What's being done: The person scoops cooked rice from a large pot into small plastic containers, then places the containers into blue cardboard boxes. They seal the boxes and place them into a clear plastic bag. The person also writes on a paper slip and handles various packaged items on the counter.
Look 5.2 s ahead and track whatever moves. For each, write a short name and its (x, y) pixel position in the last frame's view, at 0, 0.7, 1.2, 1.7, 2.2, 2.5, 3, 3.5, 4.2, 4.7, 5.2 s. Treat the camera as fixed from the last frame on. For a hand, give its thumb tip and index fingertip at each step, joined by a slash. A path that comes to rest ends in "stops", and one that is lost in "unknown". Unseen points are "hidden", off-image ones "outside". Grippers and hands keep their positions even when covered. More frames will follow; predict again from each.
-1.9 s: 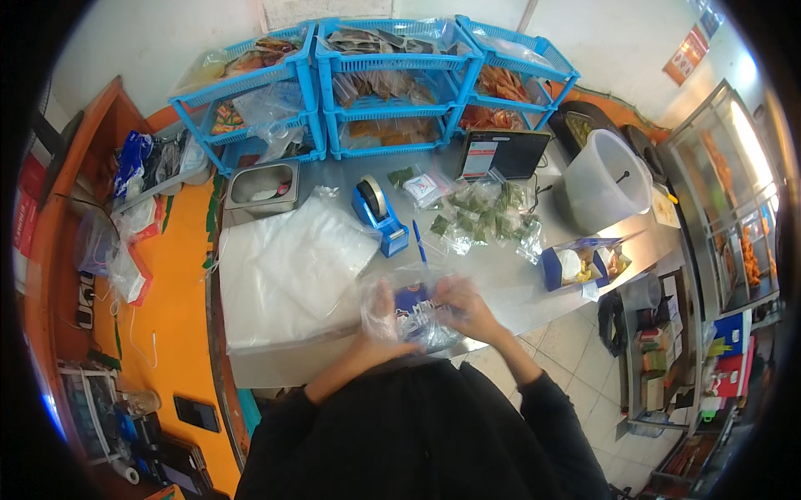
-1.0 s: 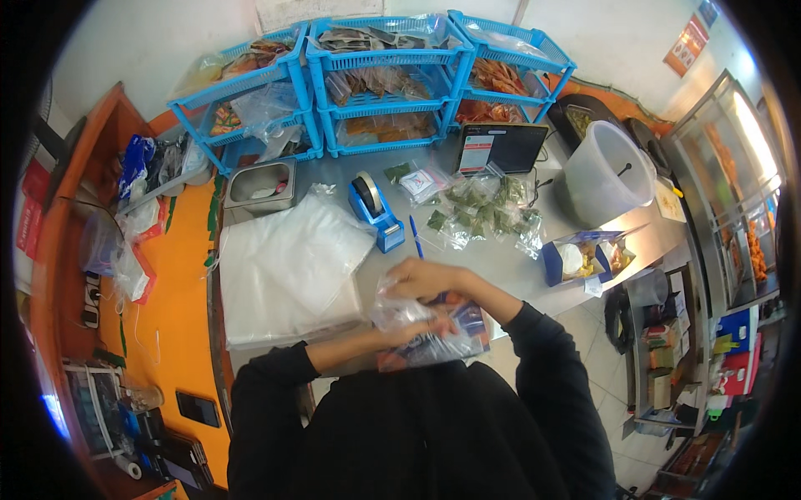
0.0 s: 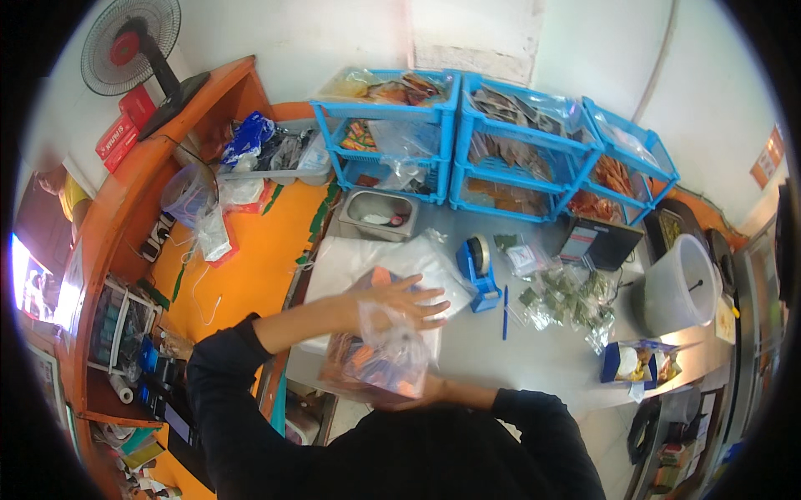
blue cardboard food box in a clear plastic bag: (378, 344) (327, 357) (313, 357) (309, 358) (315, 359) (319, 359) (322, 358) (324, 357) (328, 354) (302, 348) (96, 235)
thin white plastic tie: hidden hidden (326, 256) (311, 343) (296, 354) (321, 354) (327, 354) (326, 352) hidden hidden hidden
left hand: (402, 336)/(438, 320) (333, 376)/(338, 359) (302, 365)/(306, 353) (294, 360)/(297, 351) (295, 349)/(290, 348) (305, 350)/(298, 349) (311, 352)/(302, 351) (313, 353)/(303, 352) (313, 349)/(309, 344) (269, 412)/(258, 396) (282, 397)/(283, 391)
right hand: (390, 405)/(371, 394) (365, 255)/(368, 257) (336, 256)/(335, 250) (312, 355)/(313, 348) (302, 360)/(300, 351) (321, 353)/(330, 343) (322, 356)/(334, 349) (321, 355)/(333, 346) (349, 310)/(353, 297) (313, 323)/(298, 316) (66, 216)/(77, 204)

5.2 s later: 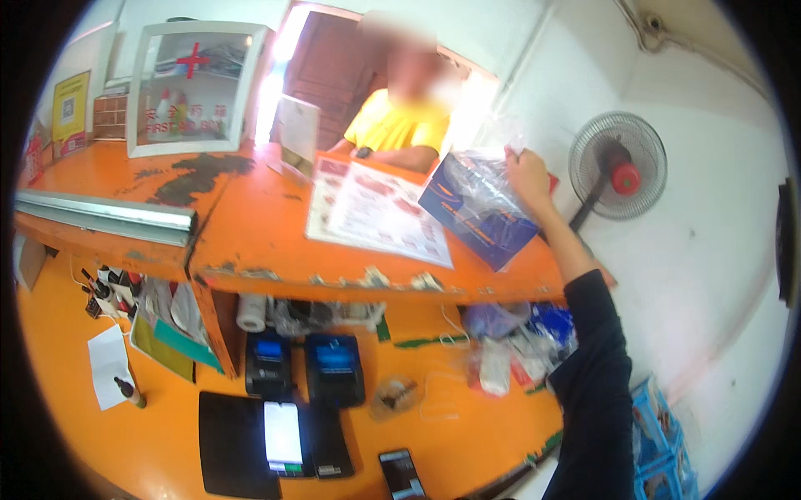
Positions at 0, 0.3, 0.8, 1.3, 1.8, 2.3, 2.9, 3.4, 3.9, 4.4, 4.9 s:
blue cardboard food box in a clear plastic bag: (483, 204) (416, 173) (415, 141) (424, 126) (424, 126) hidden hidden hidden hidden hidden hidden
left hand: (424, 493)/(426, 488) (418, 459)/(418, 454) (423, 465)/(422, 459) (215, 487)/(210, 483) (164, 465)/(145, 462) (165, 464)/(147, 461) (167, 465)/(148, 462) (160, 449)/(141, 448) (266, 450)/(253, 430) outside unknown
right hand: (508, 150)/(519, 162) (420, 130)/(434, 133) (445, 155)/(453, 124) (309, 422)/(304, 418) (317, 443)/(313, 443) (317, 433)/(307, 424) (317, 434)/(309, 421) (432, 458)/(434, 454) outside unknown

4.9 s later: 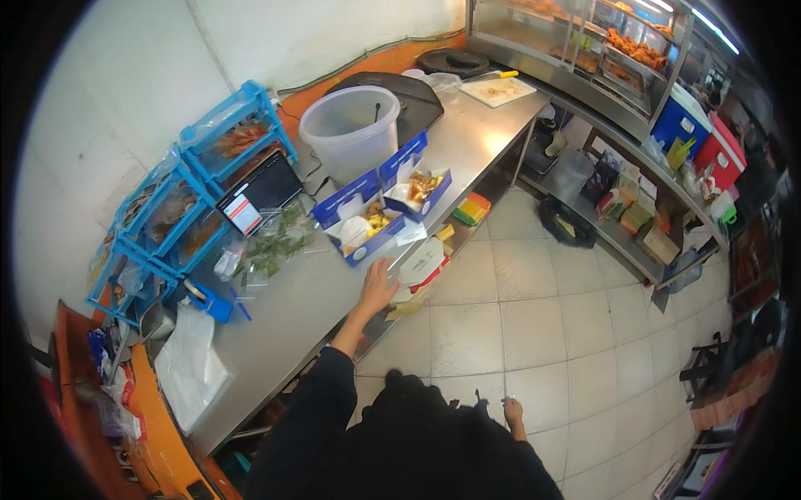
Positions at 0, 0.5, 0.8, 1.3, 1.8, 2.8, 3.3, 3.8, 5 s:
sliding glass door of the food display case: (532, 27) (532, 27) (532, 27) (532, 27) (532, 27) (532, 27) (532, 27) (576, 7) (645, 68)
left hand: (397, 280)/(390, 259) (414, 260)/(403, 245) (415, 259)/(403, 245) (432, 256)/(413, 251) (480, 272)/(469, 280) (426, 111)/(417, 102) (472, 90)/(464, 81) (514, 113)/(508, 99) (621, 122)/(629, 111)
right hand: (506, 397)/(501, 401) (540, 368)/(540, 372) (565, 309)/(565, 309) (554, 262)/(553, 261) (550, 234)/(549, 239) (555, 220)/(556, 227) (569, 145)/(571, 151) (564, 70)/(566, 71) (625, 160)/(633, 164)

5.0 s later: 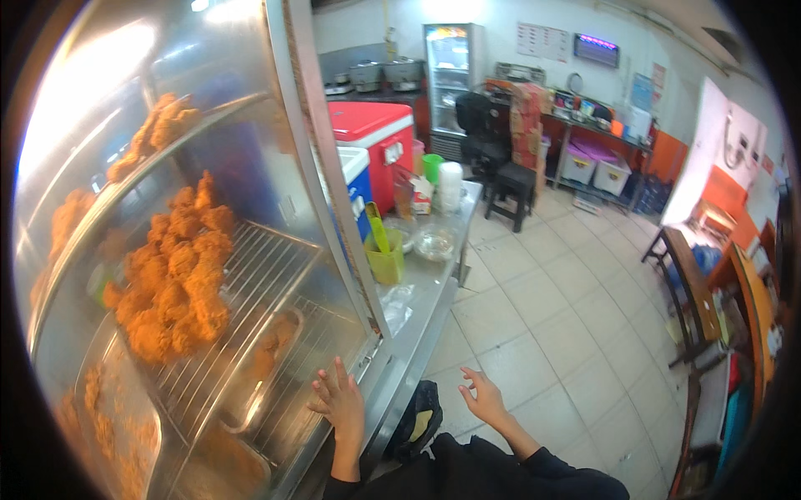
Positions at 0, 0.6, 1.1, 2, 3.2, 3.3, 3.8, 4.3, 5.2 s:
steel bowl with yellow food residue: hidden hidden hidden (603, 122) (603, 122) (603, 122) (605, 124) (591, 114) (582, 115)
left hand: (349, 376)/(337, 359) (342, 359)/(326, 344) (514, 398)/(504, 384) (609, 320)/(601, 318) (588, 166)/(586, 169) (587, 160)/(584, 163) (567, 136)/(565, 139) (568, 115)/(568, 119) (561, 118)/(559, 110)
right hand: (461, 391)/(464, 371) outside (586, 467)/(583, 471) (659, 382)/(655, 389) (630, 197)/(627, 201) (623, 173)/(620, 177) (608, 134)/(608, 138) (600, 121)/(600, 122) (584, 107)/(584, 108)

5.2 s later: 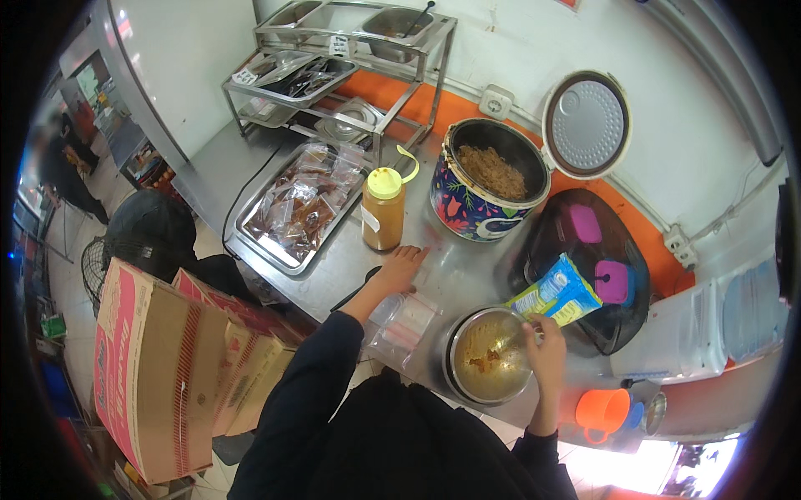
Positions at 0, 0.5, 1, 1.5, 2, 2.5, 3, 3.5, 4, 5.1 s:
small clear plastic container: (423, 293) (429, 305) (384, 303) (314, 270) (296, 286) (366, 274) (382, 281) (401, 267) (430, 247) (457, 212)
small clear plastic container: hidden (438, 305) (427, 304) (427, 294) (428, 285) (429, 277) stops
black plastic spoon: (350, 295) (350, 295) (350, 295) (350, 295) (362, 281) (492, 166) (483, 189) (503, 198) (499, 200) (503, 190)
left hand: (414, 291)/(427, 248) (436, 338)/(428, 281) (388, 314)/(379, 269) (316, 278)/(305, 262) (298, 293)/(274, 262) (374, 291)/(348, 238) (391, 296)/(356, 240) (413, 286)/(378, 229) (438, 262)/(408, 213) (465, 227)/(422, 176)
right hand: (528, 327)/(535, 320) (432, 324)/(433, 278) (423, 321)/(424, 285) (387, 302)/(383, 291) (358, 300)/(347, 291) (506, 165)/(509, 163) (495, 184)/(490, 181) (520, 197)/(515, 197) (515, 199)/(511, 201) (529, 186)/(522, 188)

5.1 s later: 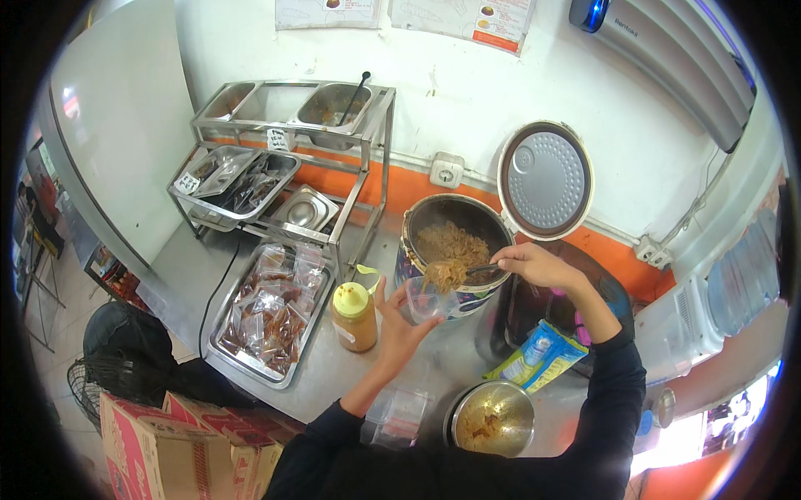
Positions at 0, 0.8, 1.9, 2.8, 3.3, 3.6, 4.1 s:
small clear plastic container: (429, 300) (417, 319) (416, 344) (417, 342) (433, 318) (446, 309) (432, 326)
black plastic spoon: (473, 270) (462, 259) (451, 265) (447, 249) (487, 238) (493, 289) (462, 318)
left hand: (442, 319)/(386, 277) (427, 340)/(372, 304) (424, 364)/(378, 326) (426, 361)/(381, 324) (444, 337)/(402, 298) (454, 330)/(409, 291) (443, 347)/(392, 315)
right hand: (501, 264)/(493, 264) (507, 269)/(496, 255) (469, 262)/(465, 261) (458, 250)/(454, 249) (510, 243)/(502, 243) (522, 282)/(515, 279) (516, 328)/(501, 313)

